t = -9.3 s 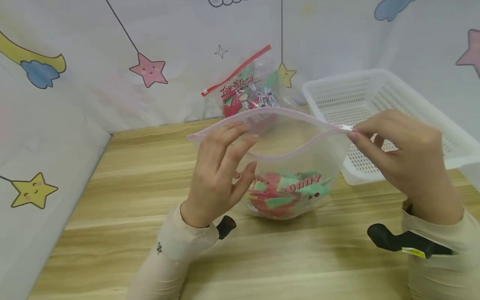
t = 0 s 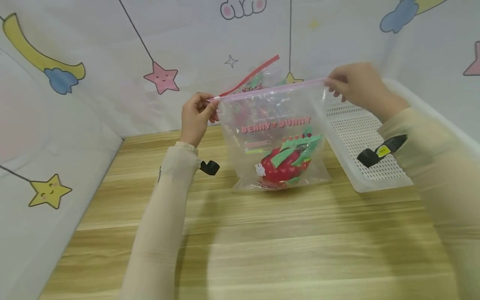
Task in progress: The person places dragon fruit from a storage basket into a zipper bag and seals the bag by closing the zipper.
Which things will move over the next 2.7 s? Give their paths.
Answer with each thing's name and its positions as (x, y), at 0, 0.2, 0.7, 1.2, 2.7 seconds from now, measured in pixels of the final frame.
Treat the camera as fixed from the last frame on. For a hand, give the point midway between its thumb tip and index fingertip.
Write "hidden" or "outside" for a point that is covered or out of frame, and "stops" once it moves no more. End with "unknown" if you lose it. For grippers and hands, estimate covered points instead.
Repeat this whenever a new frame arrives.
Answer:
left hand: (215, 101) (216, 102) (218, 104) (219, 104) (221, 111)
right hand: (320, 86) (315, 86) (309, 86) (307, 86) (303, 94)

